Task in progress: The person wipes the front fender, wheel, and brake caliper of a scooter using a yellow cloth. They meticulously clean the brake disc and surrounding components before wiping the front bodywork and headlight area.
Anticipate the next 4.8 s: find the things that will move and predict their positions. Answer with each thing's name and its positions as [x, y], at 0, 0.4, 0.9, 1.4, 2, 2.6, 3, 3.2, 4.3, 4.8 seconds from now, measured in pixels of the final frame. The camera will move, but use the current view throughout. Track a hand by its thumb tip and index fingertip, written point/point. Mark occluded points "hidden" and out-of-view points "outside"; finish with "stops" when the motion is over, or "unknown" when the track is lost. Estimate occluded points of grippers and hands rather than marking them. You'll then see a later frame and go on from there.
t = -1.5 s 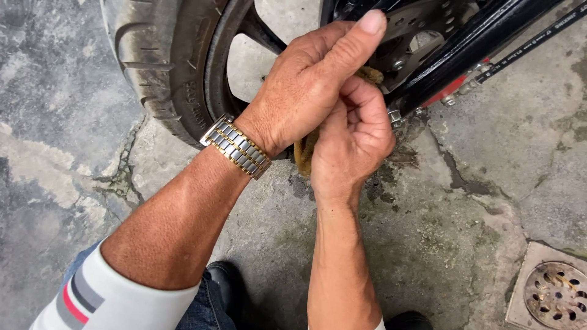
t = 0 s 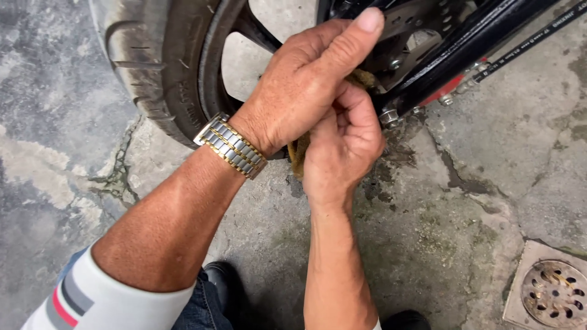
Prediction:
yellow cloth: [299, 151] [316, 146] [315, 147] [307, 153] [305, 156] [301, 157] [363, 96] [392, 82] [400, 133] [413, 133]
left hand: [376, 18]/[335, 70] [380, 20]/[348, 71] [378, 21]/[347, 72] [376, 26]/[377, 65] [378, 35]/[369, 66] [380, 32]/[379, 60] [386, 42]/[373, 30] [416, 50]/[378, 4] [572, 39]/outside [518, 36]/outside
right hand: [349, 85]/[356, 73] [340, 89]/[348, 77] [344, 89]/[350, 78] [338, 92]/[345, 82] [339, 96]/[343, 86] [330, 95]/[337, 88] [335, 120]/[352, 104] [333, 121]/[349, 105] [420, 122]/[441, 120] [418, 95]/[470, 101]

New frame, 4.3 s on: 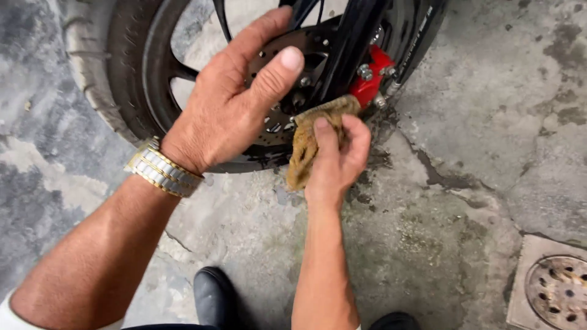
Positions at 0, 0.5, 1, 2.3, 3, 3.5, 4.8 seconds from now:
yellow cloth: [312, 136] [318, 134] [326, 127] [323, 151] [322, 139] [338, 137] [357, 114]
left hand: [297, 61]/[294, 16] [301, 60]/[298, 32] unknown
right hand: [325, 125]/[345, 122] [319, 105]/[352, 104] [323, 109]/[353, 106] [343, 136]/[364, 129] [309, 144]/[354, 131] [324, 135]/[352, 123] [320, 117]/[369, 96]

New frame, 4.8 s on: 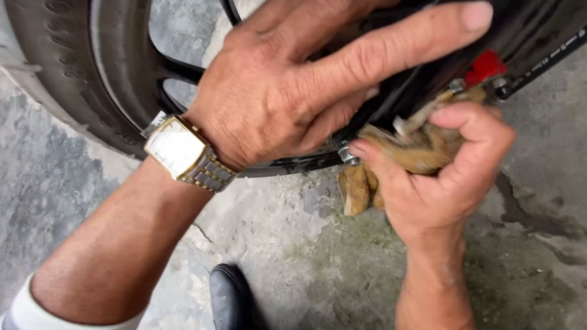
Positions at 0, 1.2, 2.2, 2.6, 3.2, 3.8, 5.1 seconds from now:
yellow cloth: [413, 151] [395, 148] [471, 71] [499, 53] [416, 135] [408, 132] [409, 140]
left hand: [377, 66]/[441, 31] [381, 65]/[427, 38] [350, 51]/outside [385, 83]/outside [389, 50]/outside [396, 54]/outside [389, 39]/[462, 7]
right hand: [351, 147]/[440, 124] [368, 127]/[407, 120] [377, 127]/[487, 92] [439, 52]/outside [358, 140]/[468, 82] [351, 139]/[471, 62] [359, 145]/[482, 69]

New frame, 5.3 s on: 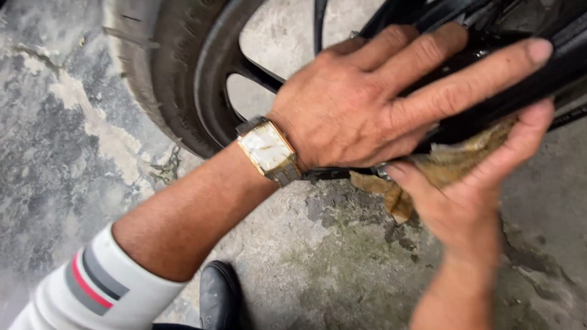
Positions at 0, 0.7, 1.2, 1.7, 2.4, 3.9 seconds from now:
yellow cloth: [445, 163] [443, 160] [404, 178] [404, 189] [406, 187] [402, 196]
left hand: [446, 84]/[514, 71] [439, 70]/[518, 76] [431, 82]/[502, 74] [450, 88]/[516, 71] [440, 81]/[499, 78] [455, 146]/[508, 46]
right hand: [391, 157]/[539, 99] [416, 168]/[545, 91] [441, 157]/[457, 160] [403, 174]/[495, 146] [395, 156]/[505, 101] [369, 183]/[386, 174]

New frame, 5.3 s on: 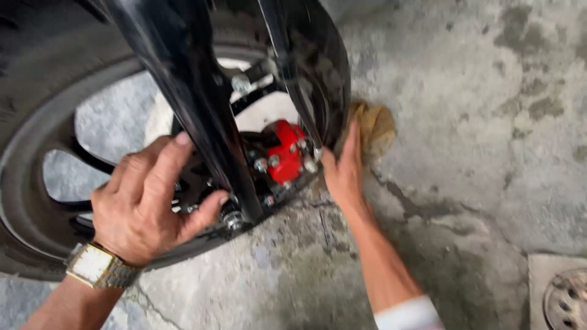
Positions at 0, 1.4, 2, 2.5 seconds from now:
yellow cloth: [371, 130] [347, 111] [258, 221] [6, 305]
left hand: [222, 191]/[179, 132] [220, 192]/[166, 150] [191, 206]/[161, 161] outside
right hand: [324, 142]/[360, 113] [310, 134]/[353, 109] [233, 227]/[239, 221] outside

